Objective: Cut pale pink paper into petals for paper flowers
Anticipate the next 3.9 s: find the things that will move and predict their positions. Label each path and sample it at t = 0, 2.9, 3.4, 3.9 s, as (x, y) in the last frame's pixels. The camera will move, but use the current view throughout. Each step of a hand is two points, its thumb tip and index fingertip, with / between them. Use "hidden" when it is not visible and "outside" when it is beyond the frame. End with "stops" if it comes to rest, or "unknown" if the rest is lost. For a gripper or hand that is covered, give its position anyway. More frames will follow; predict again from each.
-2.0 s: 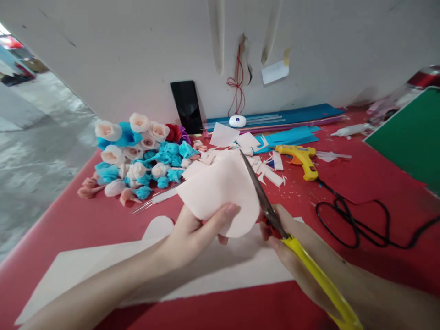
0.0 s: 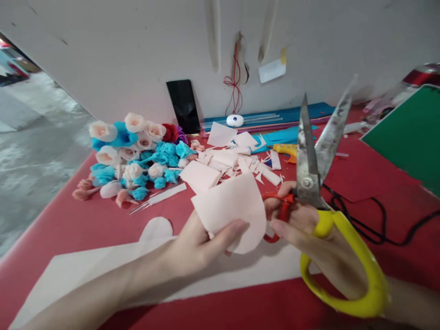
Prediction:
pale pink paper petal stack: (234, 213) (221, 214) stops
left hand: (244, 221)/(238, 242) (232, 213)/(235, 213) stops

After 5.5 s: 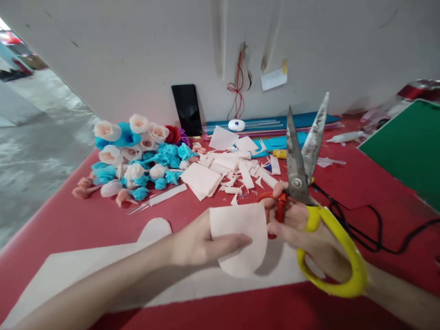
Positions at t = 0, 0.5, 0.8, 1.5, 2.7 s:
large scissors with yellow and red handles: hidden (306, 201) (324, 195) (322, 195) hidden
pale pink paper petal stack: (239, 237) (252, 235) (257, 218) (255, 229) hidden
left hand: (247, 239)/(253, 237) (245, 224)/(252, 253) (256, 241)/(249, 254) (231, 251)/(228, 258) (228, 200)/(252, 245)

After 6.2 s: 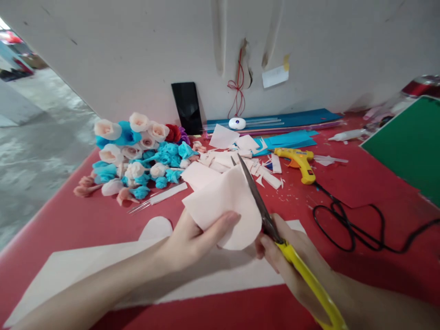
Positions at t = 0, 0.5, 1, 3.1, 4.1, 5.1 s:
large scissors with yellow and red handles: hidden hidden (279, 239) (285, 211) (279, 237) (278, 237)
pale pink paper petal stack: (225, 206) (219, 198) (224, 204) (221, 194) (228, 209) (231, 212)
left hand: (234, 214)/(229, 226) (229, 203)/(226, 218) (233, 209)/(233, 219) (231, 198)/(230, 208) (239, 211)/(237, 225) (241, 215)/(240, 227)

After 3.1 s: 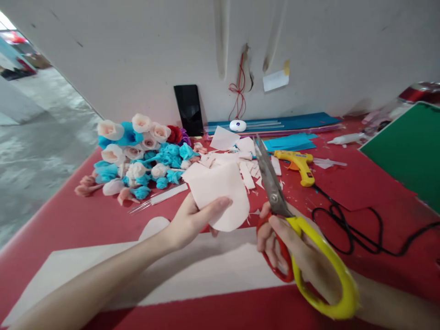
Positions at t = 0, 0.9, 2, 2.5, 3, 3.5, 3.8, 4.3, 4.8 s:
large scissors with yellow and red handles: (284, 213) (278, 238) (278, 238) (281, 214) (292, 207) (321, 204) (324, 201) (330, 194) (298, 208)
pale pink paper petal stack: (222, 195) (229, 210) (231, 213) (228, 206) (241, 229) (254, 205) (252, 214) (250, 228) (244, 252)
left hand: (232, 198)/(231, 208) (239, 212)/(237, 225) (241, 216)/(240, 228) (238, 209)/(236, 219) (252, 239)/(258, 233) (220, 197)/(239, 285) (231, 200)/(251, 271) (241, 221)/(219, 243) (249, 256)/(244, 266)
right hand: (265, 213)/(257, 229) (255, 234)/(260, 240) (256, 232)/(260, 241) (261, 215)/(256, 217) (258, 225)/(261, 234) (277, 211)/(290, 198) unknown

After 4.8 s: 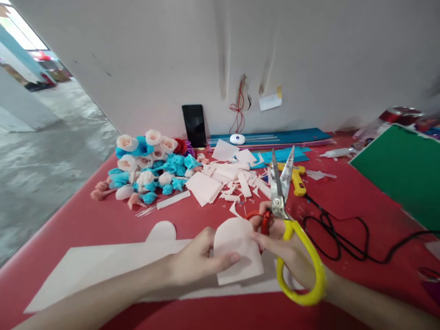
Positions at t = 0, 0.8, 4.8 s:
large scissors with yellow and red handles: (282, 214) (256, 233) hidden
pale pink paper petal stack: (237, 250) (238, 301) (191, 201)
left hand: (241, 253)/(238, 264) (228, 280)/(245, 267) (189, 213)/(186, 227)
right hand: (252, 231)/(254, 226) (238, 265)/(237, 244) unknown

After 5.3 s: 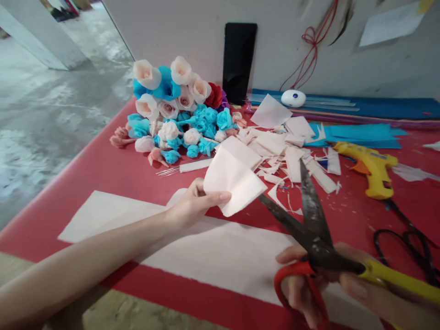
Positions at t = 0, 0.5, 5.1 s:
pale pink paper petal stack: (234, 182) (239, 195) (264, 251)
left hand: (230, 195)/(231, 199) (236, 208)/(232, 215) (257, 260)/(238, 277)

